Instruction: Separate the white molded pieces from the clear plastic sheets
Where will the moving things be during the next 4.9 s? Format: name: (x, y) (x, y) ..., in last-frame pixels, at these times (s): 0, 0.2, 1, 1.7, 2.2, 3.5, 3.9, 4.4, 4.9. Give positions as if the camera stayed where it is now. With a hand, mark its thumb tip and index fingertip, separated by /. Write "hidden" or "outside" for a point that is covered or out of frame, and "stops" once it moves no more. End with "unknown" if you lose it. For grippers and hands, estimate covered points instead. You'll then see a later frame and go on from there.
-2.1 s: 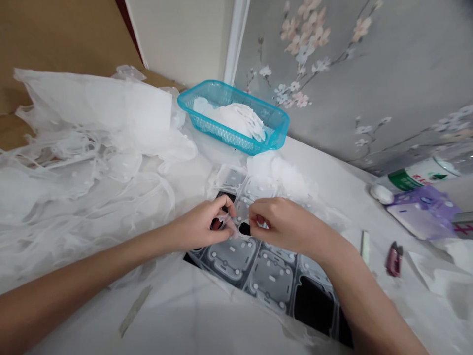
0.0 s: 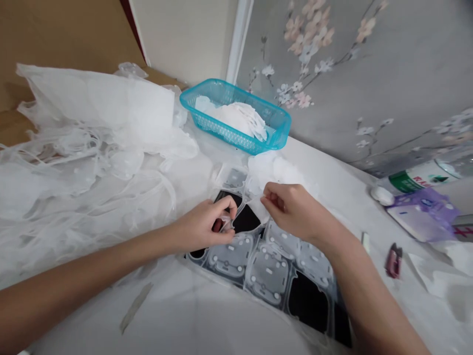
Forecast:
white molded piece: (259, 209) (261, 215) (258, 222) (266, 221) (287, 214) (279, 239) (299, 249) (317, 258) (284, 228)
left hand: (235, 233)/(230, 223) (238, 228)/(240, 213) (240, 212)/(239, 204) (239, 211)/(233, 219) (230, 204)/(225, 213) (242, 232)/(249, 205) (242, 233)/(248, 204) (241, 237)/(248, 203) (240, 237)/(249, 222)
right hand: (264, 199)/(271, 208) (265, 206)/(274, 213) (253, 207)/(262, 221) (271, 209)/(278, 220) (306, 212)/(321, 225) (289, 225)/(306, 231) (317, 238)/(335, 250) (334, 252)/(365, 276) (285, 231)/(294, 223)

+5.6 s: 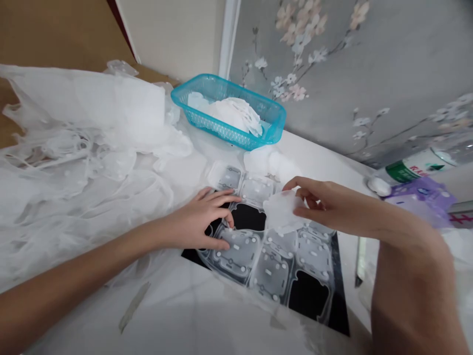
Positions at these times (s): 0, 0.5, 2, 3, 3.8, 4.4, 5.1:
clear plastic sheet of molded pieces: (263, 243) (263, 240) (262, 240) (258, 240) (250, 249) (253, 251) (254, 252)
white molded piece: (284, 212) (280, 195) (288, 193) hidden hidden hidden hidden
white molded piece: (257, 189) (257, 189) (257, 189) (248, 195) hidden hidden (245, 203)
left hand: (230, 247)/(227, 233) (228, 248)/(224, 234) (239, 239)/(233, 246) (235, 219)/(237, 212) (232, 201)/(228, 206) (233, 206)/(227, 215) (232, 212)/(227, 220)
right hand: (296, 208)/(284, 196) (293, 190)/(287, 178) (302, 201)/(286, 177) (274, 185)/(265, 182) (237, 204)/(232, 208) (246, 196)/(247, 203) (240, 204)/(246, 201)

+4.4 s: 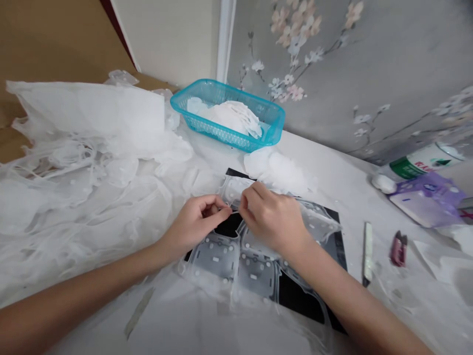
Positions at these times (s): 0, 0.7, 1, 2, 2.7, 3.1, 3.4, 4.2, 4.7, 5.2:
white molded piece: hidden (246, 206) (250, 188) (317, 153) (290, 172) (273, 184) (251, 202) (277, 185) hidden hidden
white molded piece: hidden hidden hidden hidden hidden hidden hidden (249, 209) (250, 208) (255, 188)
left hand: (234, 210)/(229, 218) (233, 215)/(229, 223) (230, 220)/(223, 227) (224, 229)/(217, 233) (224, 229)/(221, 232) (232, 215)/(227, 194) (238, 226)/(235, 226) (233, 206)/(234, 209) (235, 209)/(232, 202) (236, 213)/(230, 210)
right hand: (247, 198)/(248, 206) (241, 206)/(248, 204) (264, 185)/(261, 187) (327, 149)/(329, 153) (286, 168)/(287, 169) (266, 182)/(277, 189) (244, 197)/(248, 205) (280, 178)/(280, 169) (232, 209)/(241, 212) (268, 181)/(265, 184)

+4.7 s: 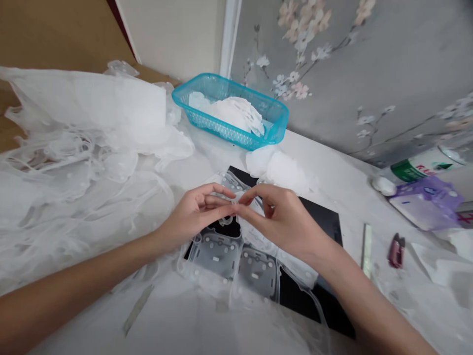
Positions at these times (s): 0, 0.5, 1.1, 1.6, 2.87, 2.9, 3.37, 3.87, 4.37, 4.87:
white molded piece: (253, 207) (258, 186) (327, 152) (271, 177) (280, 176) (281, 176) (283, 173) hidden hidden hidden
white molded piece: hidden hidden hidden (249, 200) (243, 210) (243, 210) (240, 205) (236, 211) (229, 200) (228, 196)
left hand: (237, 208)/(234, 200) (238, 212)/(232, 208) (233, 218)/(231, 216) (233, 214)/(235, 198) (244, 250)/(232, 252) (245, 247)/(234, 250) (230, 207)/(224, 200) (210, 179)/(207, 183) (210, 177)/(204, 181) (233, 203)/(225, 218)
right hand: (235, 208)/(243, 211) (272, 180)/(269, 183) (349, 144)/(351, 148) (284, 166)/(278, 173) (285, 168)/(295, 171) (279, 172)/(289, 173) (244, 211)/(247, 208) (241, 228)/(274, 248) (239, 212)/(237, 206) (241, 201)/(235, 205)

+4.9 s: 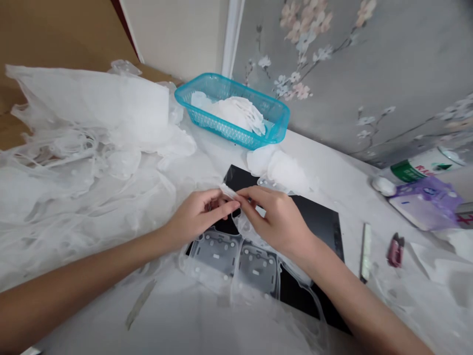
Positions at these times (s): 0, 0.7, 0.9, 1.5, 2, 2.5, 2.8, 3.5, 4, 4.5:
clear plastic sheet of molded pieces: (250, 251) (251, 250) (252, 250) (254, 250) (253, 250) (253, 250) (252, 250) (252, 248) (254, 246) (254, 241)
white molded piece: (230, 193) (229, 192) (230, 193) (241, 196) (244, 190) (241, 185) (243, 184) (232, 193) (239, 200) (235, 184)
left hand: (234, 200)/(227, 215) (234, 208)/(228, 221) (233, 209)/(227, 220) (232, 213)/(231, 226) (239, 204)/(242, 206) (235, 196)/(234, 204) (234, 196)/(235, 203) (239, 207)/(232, 215) (236, 219)/(229, 219) (221, 178)/(223, 174)
right hand: (242, 198)/(236, 202) (238, 207)/(236, 206) (241, 207)/(237, 208) (247, 195)/(251, 191) (256, 195)/(250, 188) (256, 193)/(251, 192) (259, 188)/(257, 189) (242, 205)/(239, 207) (293, 185)/(288, 190) (358, 225)/(369, 227)

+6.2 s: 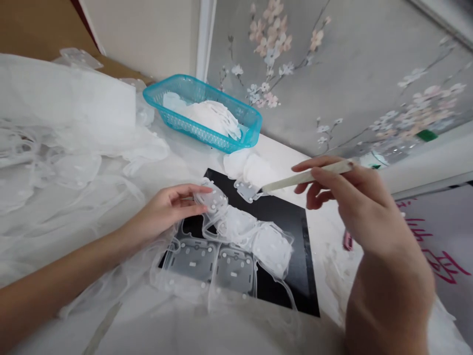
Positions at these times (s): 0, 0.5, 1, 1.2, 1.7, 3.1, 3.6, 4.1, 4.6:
clear plastic sheet of molded pieces: (229, 248) (228, 248) (225, 252) (224, 253) (224, 256) stops
slim pale craft knife: (305, 177) (270, 187) (259, 217) (250, 226) (250, 230) (247, 225) (249, 222) (252, 224) (254, 224)
left hand: (210, 206)/(212, 190) (211, 211)/(213, 189) (212, 209)/(208, 186) (213, 212)/(206, 184) (213, 214)/(207, 189) (213, 224)/(219, 197) (210, 217)/(218, 201) (204, 206)/(210, 202) (201, 202)/(205, 198)
right hand: (315, 170)/(301, 178) (249, 194)/(247, 200) (228, 211)/(218, 201) (222, 218)/(209, 209) (221, 219)/(211, 212) (222, 221)/(211, 224) (222, 220)/(214, 225) (227, 226)/(214, 225) (234, 225)/(224, 230)

